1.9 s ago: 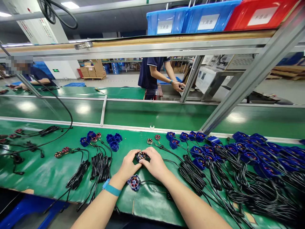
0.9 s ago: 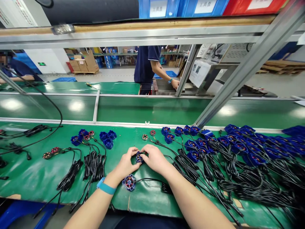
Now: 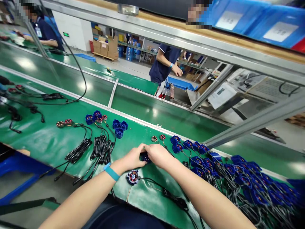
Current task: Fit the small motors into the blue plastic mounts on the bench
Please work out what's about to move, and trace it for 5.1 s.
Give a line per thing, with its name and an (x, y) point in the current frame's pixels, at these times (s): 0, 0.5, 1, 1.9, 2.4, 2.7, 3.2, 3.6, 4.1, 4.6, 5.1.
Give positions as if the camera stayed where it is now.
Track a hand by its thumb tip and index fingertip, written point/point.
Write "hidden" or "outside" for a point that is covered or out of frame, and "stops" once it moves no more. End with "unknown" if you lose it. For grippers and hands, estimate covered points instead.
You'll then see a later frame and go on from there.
small motor with black cable: (145, 157) (146, 154) (148, 151) (152, 156) (148, 155) (148, 155) (147, 155) (149, 158) (152, 156) (151, 158) (154, 163)
blue plastic mount: (145, 158) (146, 155) (147, 151) (152, 156) (148, 156) (148, 156) (147, 156) (149, 158) (151, 157) (151, 159) (154, 164)
left hand: (146, 162)/(149, 150) (146, 161)/(148, 152) (145, 155)/(144, 151) (149, 159)/(150, 152) (149, 160)/(148, 157) (150, 161)/(147, 157) (150, 164)/(147, 157) (150, 165)/(149, 155) (150, 164)/(149, 156) (150, 164)/(149, 154) (142, 152)/(139, 141)
right hand: (150, 153)/(147, 152) (155, 152)/(154, 153) (155, 154)/(153, 156) (152, 154)/(151, 149) (151, 154)/(149, 151) (150, 155)/(149, 150) (148, 157)/(149, 155) (150, 156)/(150, 158) (148, 158)/(150, 154) (143, 162)/(147, 154) (152, 145)/(154, 140)

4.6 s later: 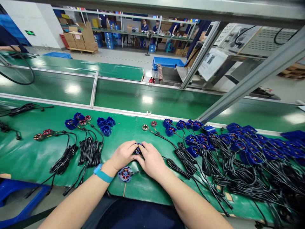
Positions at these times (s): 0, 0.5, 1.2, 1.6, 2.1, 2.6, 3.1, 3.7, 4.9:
small motor with black cable: (138, 151) (138, 158) stops
blue plastic mount: (138, 152) (138, 158) stops
small motor with black cable: (145, 127) (145, 127) (141, 144) (145, 137) (137, 139) stops
blue plastic mount: (106, 130) (106, 130) (127, 138) (133, 138) (133, 141) (134, 142) (135, 142) stops
left hand: (141, 156)/(139, 146) (129, 147)/(125, 136) (131, 141)/(129, 132) (140, 142)/(136, 133) (134, 144)/(136, 133) (136, 146)/(136, 134) stops
right hand: (134, 155)/(138, 146) (142, 136)/(143, 130) (141, 146)/(141, 143) (143, 140)/(143, 134) (137, 143)/(136, 136) (138, 142)/(136, 139) (137, 144)/(136, 136) (140, 145)/(140, 136) (139, 144)/(141, 138)

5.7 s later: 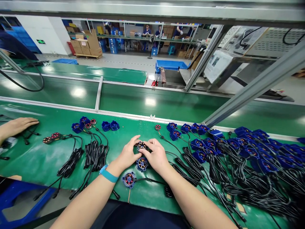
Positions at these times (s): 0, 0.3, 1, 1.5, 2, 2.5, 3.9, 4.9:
left hand: (139, 153)/(140, 136) (140, 153)/(140, 138) (140, 153)/(140, 139) (143, 153)/(141, 140) (144, 154)/(143, 145) (143, 150)/(144, 144) (145, 153)/(143, 144) (146, 155)/(148, 147)
right hand: (142, 149)/(140, 143) (142, 151)/(141, 142) (143, 150)/(144, 143) (145, 151)/(146, 144) (141, 156)/(144, 146) (151, 152)/(149, 147) (153, 151)/(151, 151) (151, 147)/(149, 143)

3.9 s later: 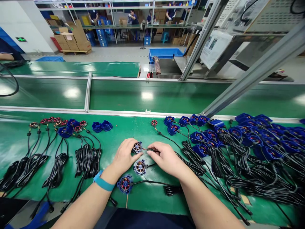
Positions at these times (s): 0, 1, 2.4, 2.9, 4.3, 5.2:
small red motor with black cable: (154, 123) (154, 123) (154, 123) (154, 123) (152, 122) (145, 130)
left hand: (141, 153)/(138, 143) (142, 155)/(143, 146) (144, 154)/(143, 152) (145, 155)/(144, 149) (144, 158)/(140, 148) (144, 155)/(144, 148)
right hand: (148, 151)/(147, 151) (146, 147)/(145, 141) (142, 150)/(142, 146) (143, 150)/(143, 146) (148, 128)/(152, 124) (149, 138)/(148, 137)

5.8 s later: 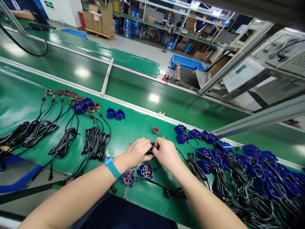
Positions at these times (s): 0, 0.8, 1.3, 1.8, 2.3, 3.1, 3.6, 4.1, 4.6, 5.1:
small red motor with black cable: (156, 130) (156, 129) (156, 132) (158, 132) (153, 131) (151, 133) (150, 134) (152, 134) (151, 137) (149, 129)
blue plastic mount: (120, 115) (120, 115) (139, 119) (141, 128) (146, 131) (149, 133) (149, 135) (151, 135) (151, 137) hidden
left hand: (153, 155)/(151, 151) (154, 158)/(155, 147) (142, 129)/(142, 126) (146, 130)/(145, 118) (147, 135)/(149, 123) (147, 136)/(152, 128) (150, 137)/(154, 129) (152, 140)/(151, 127) (151, 140)/(152, 128) unknown
right hand: (157, 149)/(156, 149) (155, 132)/(158, 131) (153, 134)/(154, 130) (156, 135)/(158, 131) (151, 134)/(153, 128) (150, 136)/(151, 130) (153, 135)/(151, 131) (154, 142)/(152, 134) (152, 144)/(152, 134) (155, 136)/(156, 133)

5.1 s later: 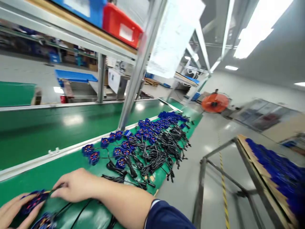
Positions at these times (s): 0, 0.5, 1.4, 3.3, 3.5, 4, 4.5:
small red motor with black cable: (33, 202) (44, 199) (46, 204) (59, 200) (53, 197) (63, 179) hidden
blue plastic mount: hidden hidden (46, 206) (59, 201) (53, 198) (63, 180) hidden
right hand: (51, 200)/(56, 191) (53, 189)/(54, 191) (51, 196)/(63, 187) unknown

